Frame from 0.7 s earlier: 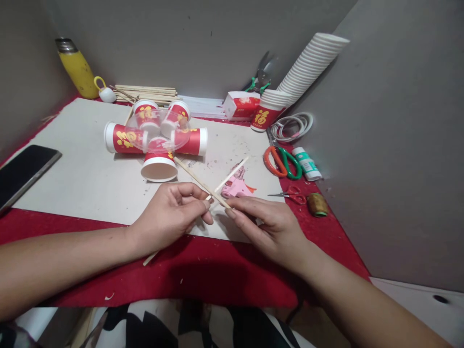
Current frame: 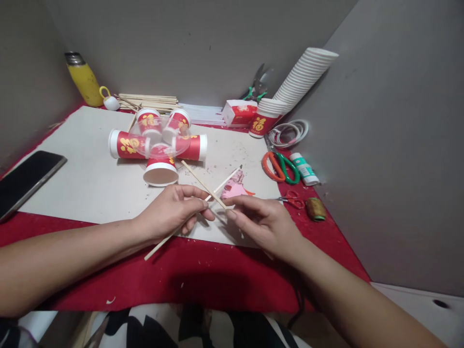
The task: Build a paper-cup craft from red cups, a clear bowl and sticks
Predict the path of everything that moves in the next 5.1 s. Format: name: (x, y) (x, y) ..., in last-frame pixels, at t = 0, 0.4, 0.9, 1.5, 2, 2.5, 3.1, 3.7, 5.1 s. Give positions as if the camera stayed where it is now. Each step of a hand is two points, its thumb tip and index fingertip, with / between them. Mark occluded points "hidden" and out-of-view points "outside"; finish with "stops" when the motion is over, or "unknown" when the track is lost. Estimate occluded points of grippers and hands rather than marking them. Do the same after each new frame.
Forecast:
wooden stick: (198, 209) (205, 213) (210, 218) (203, 201) (201, 206) (201, 206) (202, 204) (205, 212) (207, 205)
wooden stick: (220, 201) (225, 210) (225, 219) (213, 199) (211, 202) (211, 202) (214, 200) (218, 207) (218, 218)
left hand: (209, 204)/(212, 205) (218, 213)/(218, 212) (226, 211)/(219, 221) (217, 193)/(211, 205) (211, 184)/(209, 220) (211, 187)/(211, 222) (211, 185)/(212, 217) (214, 189)/(215, 231) (220, 198)/(214, 211)
right hand: (226, 213)/(220, 208) (234, 196)/(224, 205) (229, 199)/(225, 218) (222, 217)/(226, 237) (222, 220)/(233, 245) (223, 219)/(229, 242) (222, 218)/(220, 230) (228, 204)/(219, 200) (223, 212)/(215, 214)

